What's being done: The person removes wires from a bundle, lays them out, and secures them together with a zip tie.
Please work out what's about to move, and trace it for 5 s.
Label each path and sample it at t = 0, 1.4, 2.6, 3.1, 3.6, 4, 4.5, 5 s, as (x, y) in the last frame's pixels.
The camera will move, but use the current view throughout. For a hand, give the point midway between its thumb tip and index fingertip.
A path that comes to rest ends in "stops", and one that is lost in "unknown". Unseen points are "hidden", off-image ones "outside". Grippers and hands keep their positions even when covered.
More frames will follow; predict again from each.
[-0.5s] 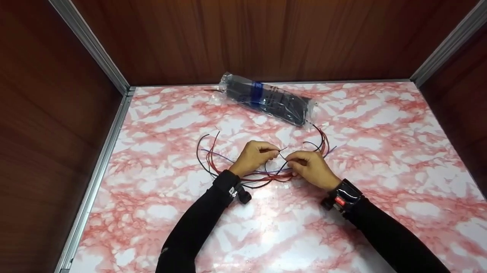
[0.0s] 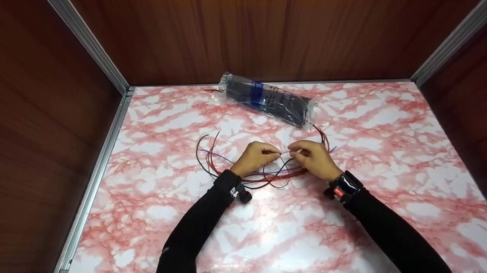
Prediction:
black zip tie: (280, 154) (279, 157) (273, 161) (273, 161) (274, 160) (274, 161) (275, 165) (280, 159)
left hand: (284, 152) (280, 157) (267, 163) (260, 165) (256, 166) (255, 167) (255, 169) (255, 171)
right hand: (293, 150) (298, 151) (309, 153) (312, 153) (315, 147) (303, 150) (304, 162) (321, 147)

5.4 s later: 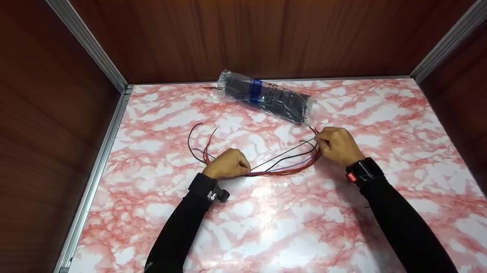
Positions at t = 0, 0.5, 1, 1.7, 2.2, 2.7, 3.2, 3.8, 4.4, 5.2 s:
bundle of red, black and purple wires: (262, 174) (262, 175) (262, 169) (262, 165) (265, 161) (267, 157) (267, 156) (268, 156) (267, 156) (265, 142)
black zip tie: (281, 155) (282, 153) (280, 154) (282, 152) (272, 168) (272, 170) (274, 176) (267, 178) (270, 189) (257, 183)
left hand: (252, 170) (250, 171) (254, 165) (260, 166) (256, 162) (256, 159) (254, 158) (255, 158) (251, 156) (233, 140)
right hand: (322, 139) (324, 137) (314, 144) (273, 164) (287, 160) (311, 156) (319, 154) (321, 157) (324, 153) (321, 135)

